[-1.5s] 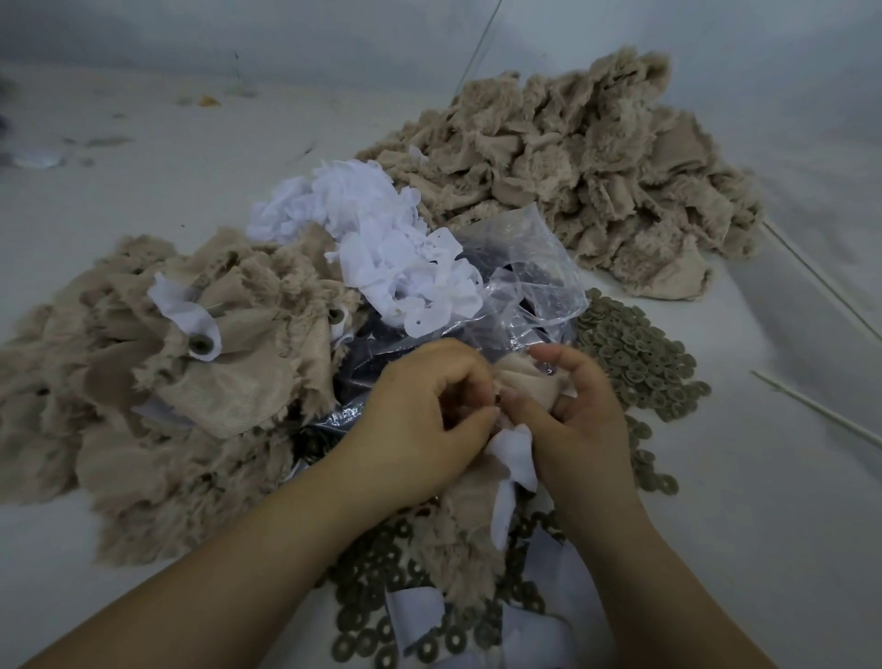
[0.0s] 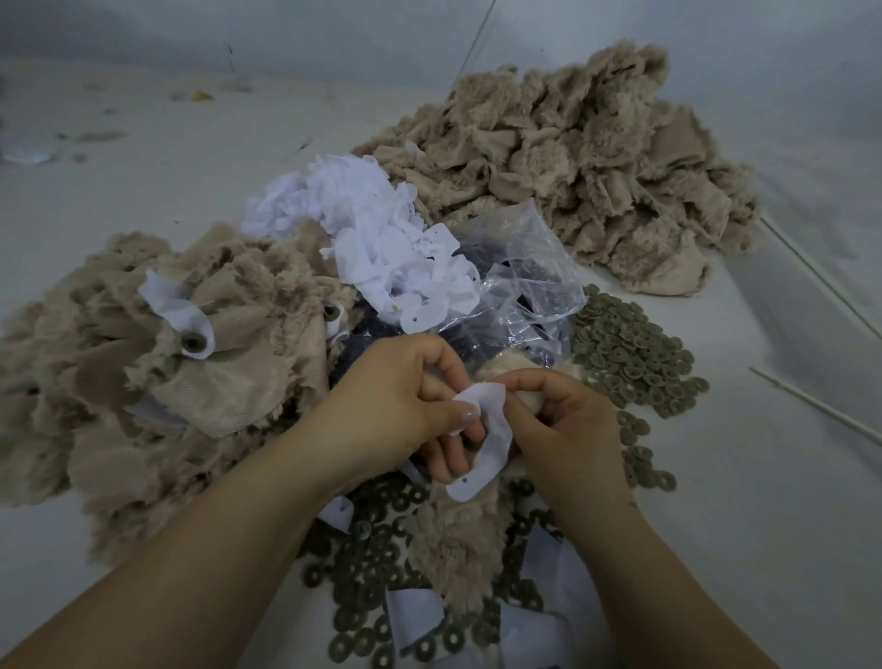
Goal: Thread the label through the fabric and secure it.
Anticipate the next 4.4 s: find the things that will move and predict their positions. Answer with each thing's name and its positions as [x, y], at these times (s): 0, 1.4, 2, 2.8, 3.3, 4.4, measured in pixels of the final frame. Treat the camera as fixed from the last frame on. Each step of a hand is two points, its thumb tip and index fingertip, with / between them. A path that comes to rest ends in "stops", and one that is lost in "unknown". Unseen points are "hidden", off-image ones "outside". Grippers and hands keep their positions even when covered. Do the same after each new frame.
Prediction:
white fabric label: [485, 439] [495, 437] [500, 426] [507, 450] [513, 450] [511, 459]
left hand: [469, 408]/[465, 398] [488, 415]/[469, 421] [482, 410]/[474, 405] [483, 412]/[472, 414] [490, 407]/[474, 412] [465, 404]/[474, 399]
right hand: [494, 391]/[490, 393] [483, 395]/[471, 409] [510, 363]/[480, 403] [480, 411]/[478, 407] [485, 397]/[482, 409] [485, 406]/[487, 396]

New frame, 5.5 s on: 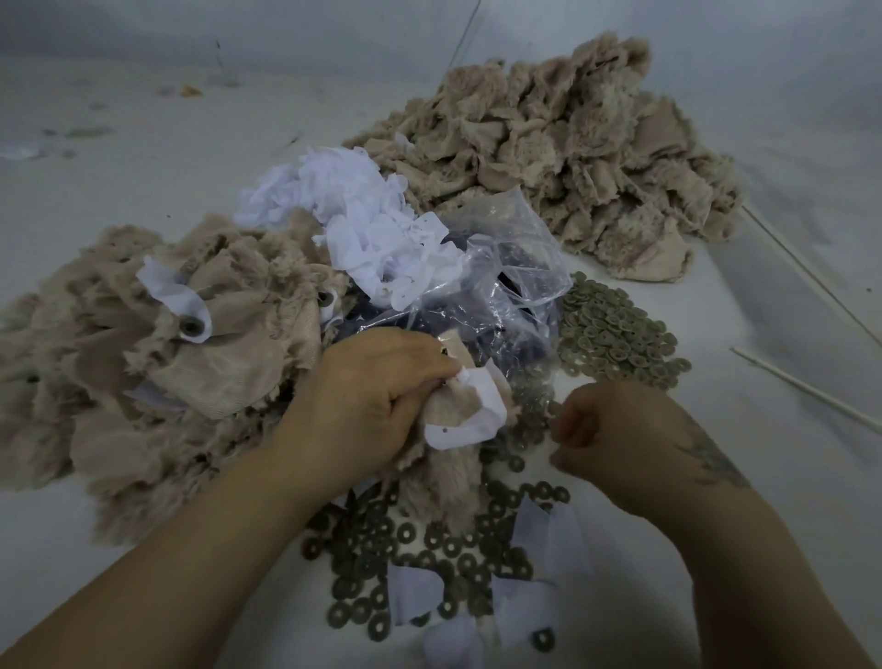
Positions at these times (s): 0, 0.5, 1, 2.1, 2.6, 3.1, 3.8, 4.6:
beige plush fabric piece: [449, 448] [445, 465] [454, 470] [453, 473] [450, 480] [447, 481] [469, 422] [498, 441]
white fabric label: [480, 411] [481, 442] [504, 462] [495, 456] [486, 449] [493, 450] [524, 371] [520, 371]
left hand: [437, 364]/[450, 358] [441, 403]/[459, 394] [470, 413]/[478, 402] [477, 391]/[471, 387] [469, 389]/[460, 378] [470, 378]/[460, 386] [465, 348]/[461, 341] [485, 391]/[489, 389]
right hand: [549, 455]/[555, 446] [517, 435]/[522, 431] [496, 373]/[477, 361] [490, 374]/[476, 359] [476, 397]/[479, 353] [485, 390]/[479, 379] [489, 375]/[485, 403] [532, 364]/[489, 371]

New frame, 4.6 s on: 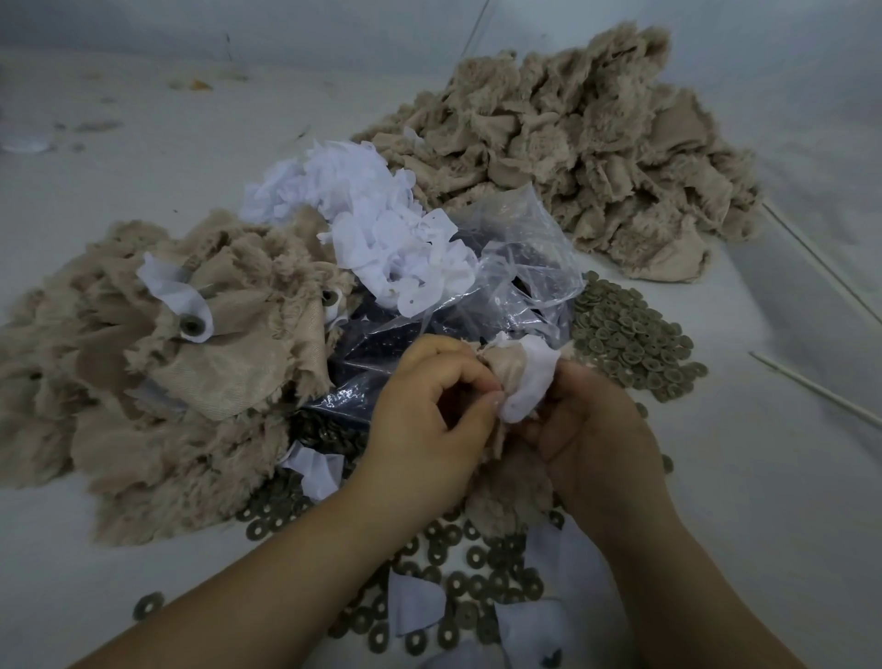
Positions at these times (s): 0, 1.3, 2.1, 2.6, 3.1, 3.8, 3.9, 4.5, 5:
beige plush fabric piece: [504, 448] [499, 441] [523, 411] [523, 448] [514, 447] [511, 451] [514, 453] [511, 449] [510, 447]
white fabric label: [529, 375] [496, 358] [488, 335] [519, 345] [503, 367] stops
left hand: [492, 396]/[496, 394] [446, 371]/[453, 377] [471, 369]/[482, 359] [487, 389]/[503, 386] [469, 391]/[464, 407] [472, 357]/[468, 392] [474, 363]/[466, 392] [486, 386]/[484, 414] [487, 393]/[489, 398]
right hand: [541, 368]/[496, 374] [532, 368]/[503, 374] [517, 361]/[490, 352] [515, 367]/[474, 368] [507, 377]/[464, 387] [499, 390]/[468, 388] [495, 393]/[466, 383] [495, 392]/[480, 394] [502, 371]/[480, 391]

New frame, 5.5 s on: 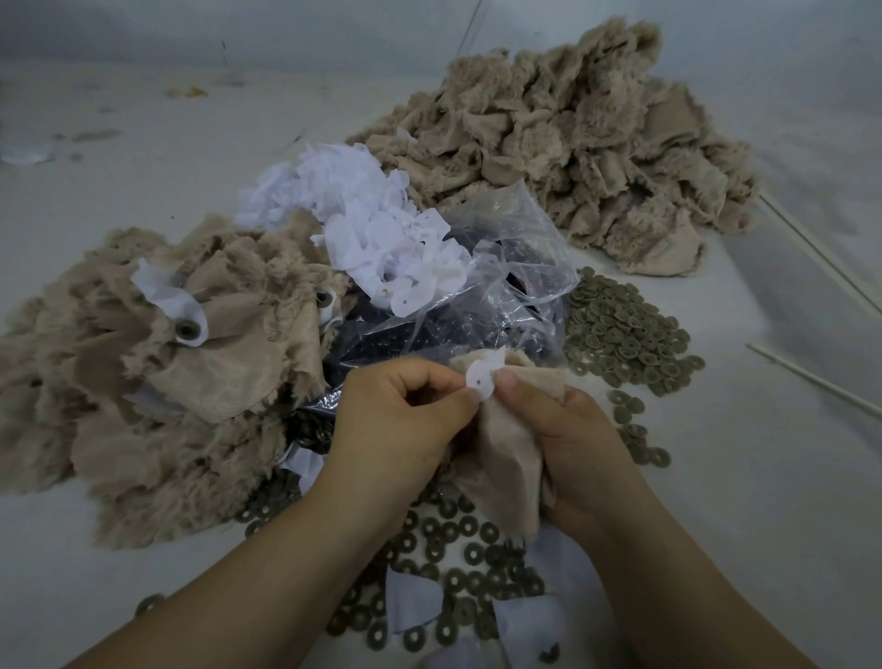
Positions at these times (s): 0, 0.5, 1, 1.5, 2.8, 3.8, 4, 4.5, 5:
beige plush fabric piece: [510, 444] [502, 447] [474, 480] [465, 448] [486, 418] [492, 434] stops
white fabric label: [484, 374] [488, 370] [486, 420] [462, 389] [475, 361] [487, 366] stops
left hand: [475, 387]/[476, 397] [476, 392]/[474, 404] [458, 429]/[446, 447] [434, 393]/[428, 411] [468, 391]/[462, 388] [472, 395]/[465, 397] [471, 390]/[470, 394] [464, 381]/[474, 380] [479, 396]/[484, 385]
right hand: [498, 375]/[472, 372] [489, 386]/[469, 384] [501, 353]/[484, 345] [482, 363]/[478, 360] [495, 402]/[484, 402] [491, 387]/[496, 413] [493, 387]/[486, 392] [496, 381]/[492, 393] [494, 375]/[526, 442]

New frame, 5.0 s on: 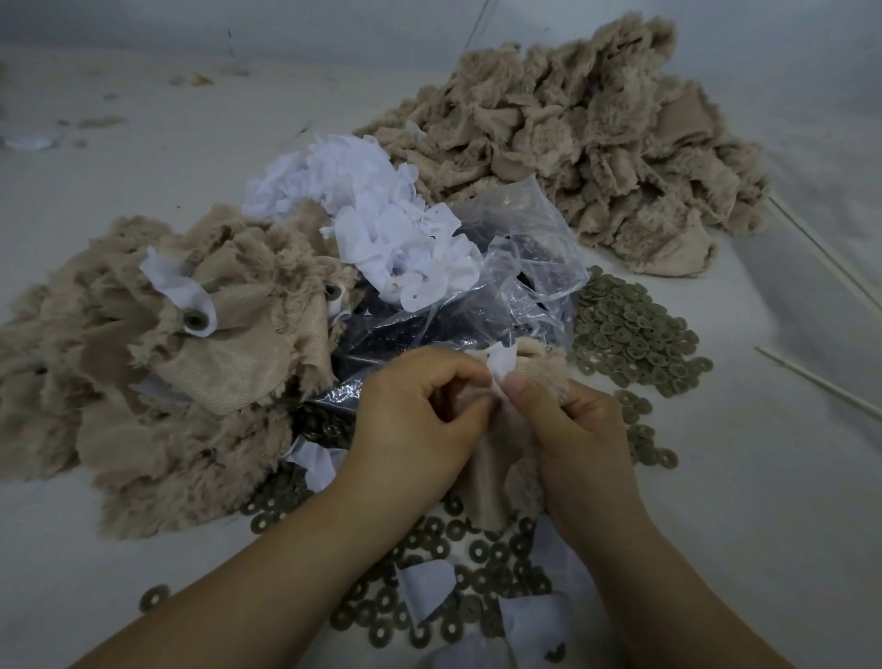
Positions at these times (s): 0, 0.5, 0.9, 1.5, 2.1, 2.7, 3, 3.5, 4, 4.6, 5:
beige plush fabric piece: [502, 436] [501, 440] [494, 441] [497, 442] [495, 431] [496, 414] [491, 428] [487, 431] [494, 440] stops
white fabric label: [502, 363] [508, 368] [501, 367] [493, 384] [481, 354] [465, 342] [472, 357] [480, 365] stops
left hand: [489, 393]/[495, 382] [478, 380]/[480, 383] [485, 378]/[478, 393] [487, 391]/[513, 351] [476, 377]/[477, 358] [471, 368]/[466, 359] [478, 376]/[469, 367] [481, 388]/[479, 376] [479, 387]/[481, 380] [480, 387]/[479, 375] [482, 395]/[479, 381]
right hand: [505, 373]/[534, 441] [514, 376]/[492, 387] [503, 379]/[507, 428] [516, 370]/[510, 416] [509, 371]/[498, 405] [524, 376]/[470, 358] [491, 407]/[477, 386] [500, 415]/[497, 432] [505, 395]/[537, 450] [500, 389]/[488, 391] [495, 392]/[493, 402]

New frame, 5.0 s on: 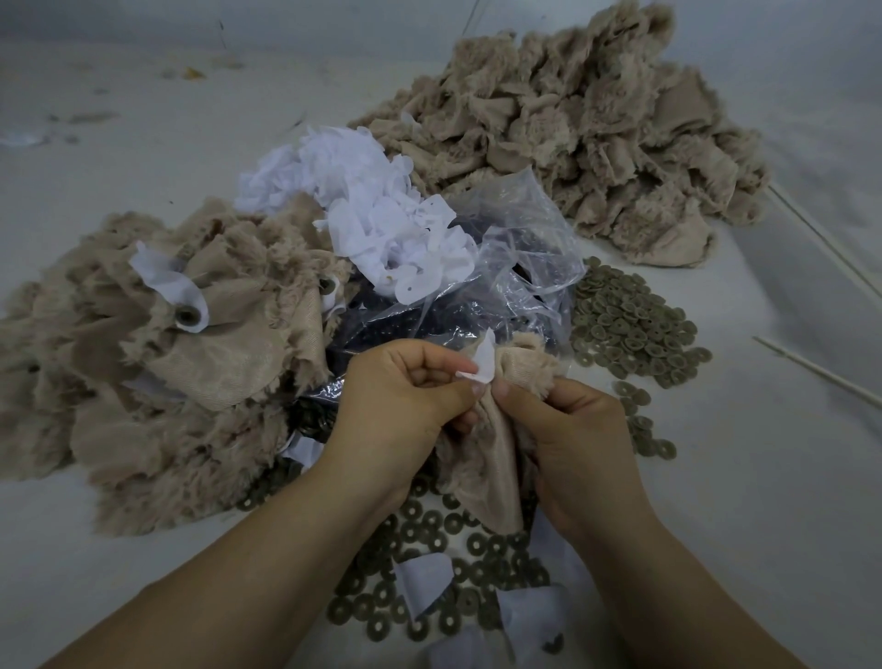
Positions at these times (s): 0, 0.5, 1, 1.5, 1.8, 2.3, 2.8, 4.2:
left hand: [478, 387]/[475, 374] [476, 387]/[473, 374] [471, 387]/[489, 377] [466, 384]/[479, 381] [472, 391]/[487, 378] [485, 396]/[488, 390] [495, 407]/[491, 387] [477, 396]/[481, 389]
right hand: [491, 385]/[489, 395] [493, 385]/[490, 396] [491, 388]/[499, 372] [484, 390]/[501, 362] [487, 387]/[504, 366] [494, 389]/[505, 364] [503, 388]/[499, 360] [488, 388]/[485, 370]

